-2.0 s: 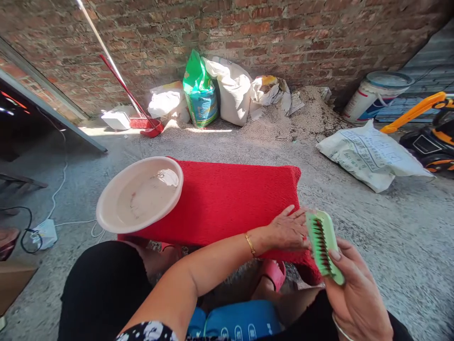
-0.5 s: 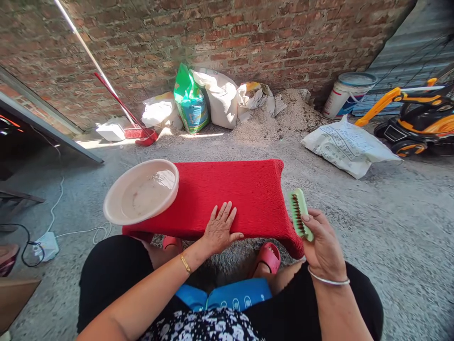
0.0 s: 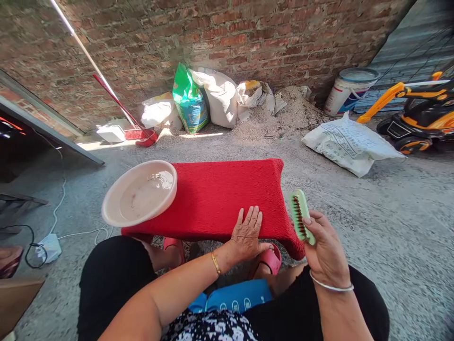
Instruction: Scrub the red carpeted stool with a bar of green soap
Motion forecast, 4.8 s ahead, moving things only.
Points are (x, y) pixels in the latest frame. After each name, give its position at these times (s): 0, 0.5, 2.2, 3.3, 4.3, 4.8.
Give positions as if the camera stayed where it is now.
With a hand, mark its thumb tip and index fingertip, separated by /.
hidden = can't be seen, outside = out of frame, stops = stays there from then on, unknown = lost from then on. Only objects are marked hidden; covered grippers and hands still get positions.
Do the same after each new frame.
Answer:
green scrub brush: (302, 217) (291, 216) (290, 209) (256, 209) (220, 212) (222, 212)
left hand: (273, 247)/(261, 213) (303, 253)/(307, 233) (305, 276)/(303, 266) (185, 199)/(199, 202) (176, 200)/(200, 198) (186, 201)/(207, 200)
right hand: (303, 216)/(306, 213) (291, 217)/(293, 212) (297, 206)/(289, 203) (259, 206)/(253, 206) (220, 220)/(224, 211) (216, 221)/(217, 216)

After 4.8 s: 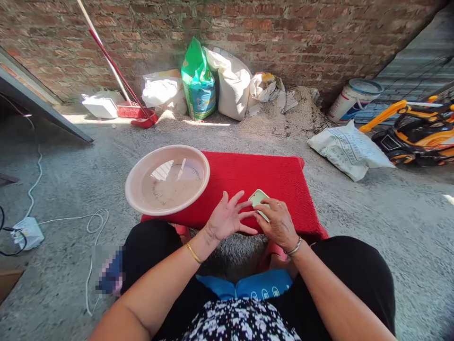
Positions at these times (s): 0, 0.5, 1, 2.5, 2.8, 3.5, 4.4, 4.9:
green scrub brush: (264, 205) (268, 204) (268, 204) hidden hidden (356, 203) (360, 200) (337, 201)
left hand: (225, 191)/(245, 191) (224, 194)/(246, 194) (226, 196)/(249, 198) (236, 222)/(228, 199) (246, 223)/(233, 198) (338, 243)/(333, 215) (326, 218)/(315, 196) (242, 175)/(229, 166)
right hand: (255, 213)/(254, 209) (244, 227)/(241, 220) (241, 225)/(239, 228) unknown

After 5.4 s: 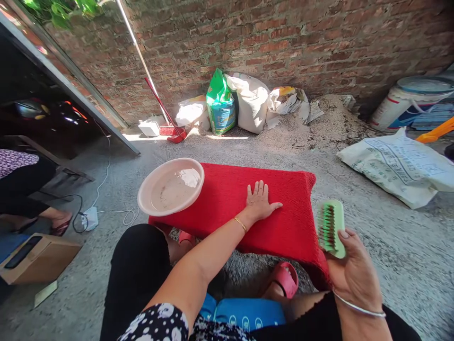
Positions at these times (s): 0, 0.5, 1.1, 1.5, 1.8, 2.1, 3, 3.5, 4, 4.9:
green scrub brush: (332, 228) (334, 232) (336, 234) (347, 238) (352, 241) (348, 237) (351, 236) (360, 237) (343, 233) (356, 237)
left hand: (282, 202)/(267, 186) (278, 190)/(268, 178) (226, 165)/(215, 164) (247, 169)/(238, 164) (281, 174)/(270, 167) (353, 200)/(340, 190) (344, 241)/(354, 220) (282, 193)/(269, 179) (335, 257)/(337, 238) (310, 272)/(308, 236)
right hand: (336, 230)/(339, 228) (336, 233)/(340, 231) (341, 234)/(339, 231) (354, 238)/(348, 233) (362, 240)/(352, 233) (360, 237)/(351, 228) (364, 238)/(358, 233) (372, 240)/(367, 237) (352, 237)/(350, 234) (369, 243)/(366, 240)

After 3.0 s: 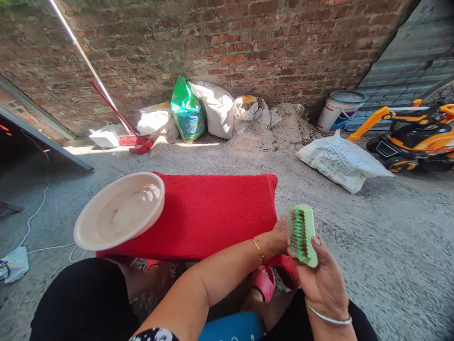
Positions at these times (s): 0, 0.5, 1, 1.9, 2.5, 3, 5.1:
green scrub brush: (302, 235) (307, 235) (295, 234) (304, 236) (296, 233) (290, 235) (283, 237)
left hand: (303, 236)/(309, 216) (248, 199)/(236, 186) (296, 255)/(297, 235) (275, 275)/(272, 238) (295, 312)/(290, 260) (195, 214)/(186, 201) unknown
right hand: (310, 236)/(307, 230) (315, 237)/(313, 233) (301, 237)/(301, 233) (313, 240)/(312, 237) (304, 237)/(304, 232) (298, 238)/(296, 232) (288, 240)/(287, 234)

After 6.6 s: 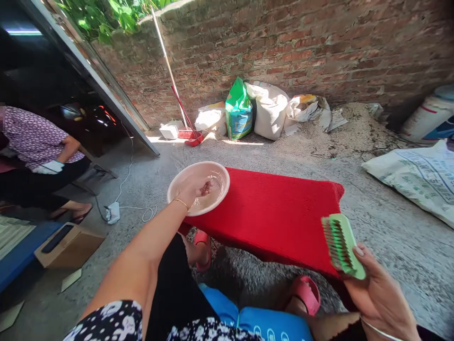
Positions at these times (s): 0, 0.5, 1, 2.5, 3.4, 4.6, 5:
green scrub brush: (343, 245) (359, 246) (374, 247) (369, 243) (385, 249) (391, 250) (391, 253)
left hand: (215, 178)/(215, 184) (319, 218)/(322, 228) unknown
right hand: (348, 247)/(346, 240) (370, 249)/(364, 243) (385, 249)/(378, 245) (380, 246)/(375, 242) (399, 254)/(393, 249) (404, 255)/(396, 249) (406, 256)/(398, 252)

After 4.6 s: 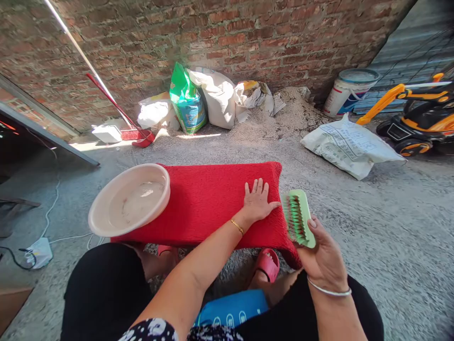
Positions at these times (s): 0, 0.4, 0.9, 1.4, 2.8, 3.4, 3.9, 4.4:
green scrub brush: (299, 218) (300, 221) (305, 222) (303, 219) (285, 217) (305, 220) (308, 224) (310, 223)
left hand: (276, 201)/(266, 185) (225, 174)/(215, 167) (243, 168)/(231, 162) (292, 230)/(294, 213) (281, 270)/(293, 247) (263, 211)/(255, 191) (294, 269)/(297, 236) (299, 261)/(298, 230)
right hand: (306, 220)/(303, 216) (308, 221)/(305, 218) (313, 222)/(307, 218) (312, 220)/(307, 217) (292, 219)/(293, 214) (313, 223)/(311, 217) (318, 227)/(314, 222) (320, 228)/(315, 222)

